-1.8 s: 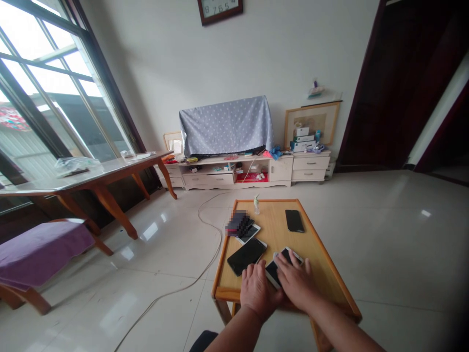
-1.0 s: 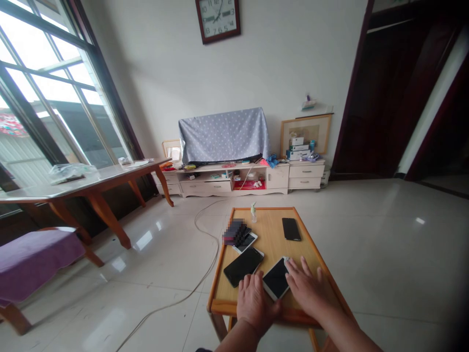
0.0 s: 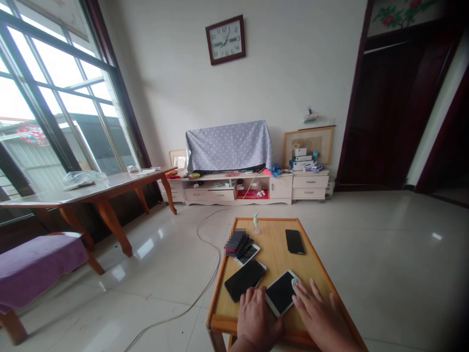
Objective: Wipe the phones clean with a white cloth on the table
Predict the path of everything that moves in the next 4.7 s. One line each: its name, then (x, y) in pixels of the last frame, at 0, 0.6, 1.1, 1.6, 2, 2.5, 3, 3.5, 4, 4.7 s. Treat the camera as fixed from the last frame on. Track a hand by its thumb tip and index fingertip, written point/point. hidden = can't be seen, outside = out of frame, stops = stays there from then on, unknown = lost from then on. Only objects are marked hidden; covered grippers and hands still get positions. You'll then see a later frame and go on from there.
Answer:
small white cloth: (295, 284) (279, 297) (272, 306) (269, 307) (267, 294) (275, 278) (278, 274) (282, 269) (285, 268) (268, 288)
left hand: (281, 320)/(268, 290) (277, 317)/(267, 291) (274, 313)/(267, 291) (271, 312)/(265, 288) (276, 313)/(265, 287) (279, 317)/(265, 287) (278, 317)/(265, 288) (280, 318)/(266, 288) (279, 318)/(266, 288) (278, 312)/(269, 287)
right hand: (293, 302)/(292, 286) (280, 309)/(276, 300) (272, 313)/(268, 306) (273, 315)/(265, 309) (272, 303)/(264, 292) (280, 292)/(274, 282) (283, 290)/(276, 277) (285, 286)/(280, 273) (287, 283)/(283, 272) (275, 298)/(267, 284)

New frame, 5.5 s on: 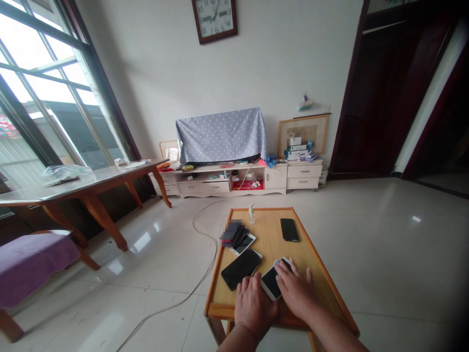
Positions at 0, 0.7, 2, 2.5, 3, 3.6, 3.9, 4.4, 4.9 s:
small white cloth: (278, 264) (264, 279) (288, 274) (291, 275) (286, 279) (280, 257) (266, 286) (265, 281) (268, 279)
right hand: (279, 279)/(273, 267) (270, 290)/(261, 279) (287, 290)/(285, 277) (288, 292)/(288, 278) (285, 290)/(285, 279) (276, 266)/(277, 259) (270, 294)/(264, 288) (269, 290)/(264, 284) (273, 288)/(268, 280)

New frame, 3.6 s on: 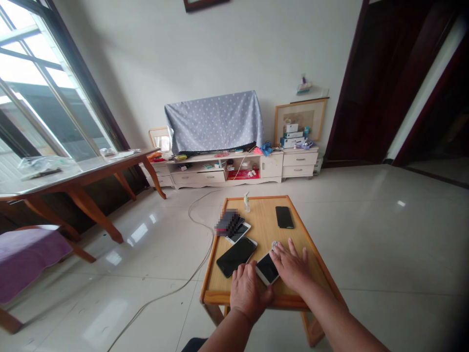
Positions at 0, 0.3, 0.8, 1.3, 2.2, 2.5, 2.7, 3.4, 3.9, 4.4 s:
small white cloth: (275, 245) (260, 275) (260, 270) (263, 268) (261, 260) (279, 243) (260, 267) (287, 255) (289, 255) (284, 250)
right hand: (271, 255)/(272, 248) (265, 283)/(259, 277) (264, 279)/(258, 273) (268, 277)/(263, 269) (267, 267)/(261, 258) (278, 256)/(273, 247) (266, 278)/(258, 265) (287, 268)/(284, 257) (285, 269)/(283, 259) (280, 263)/(278, 255)

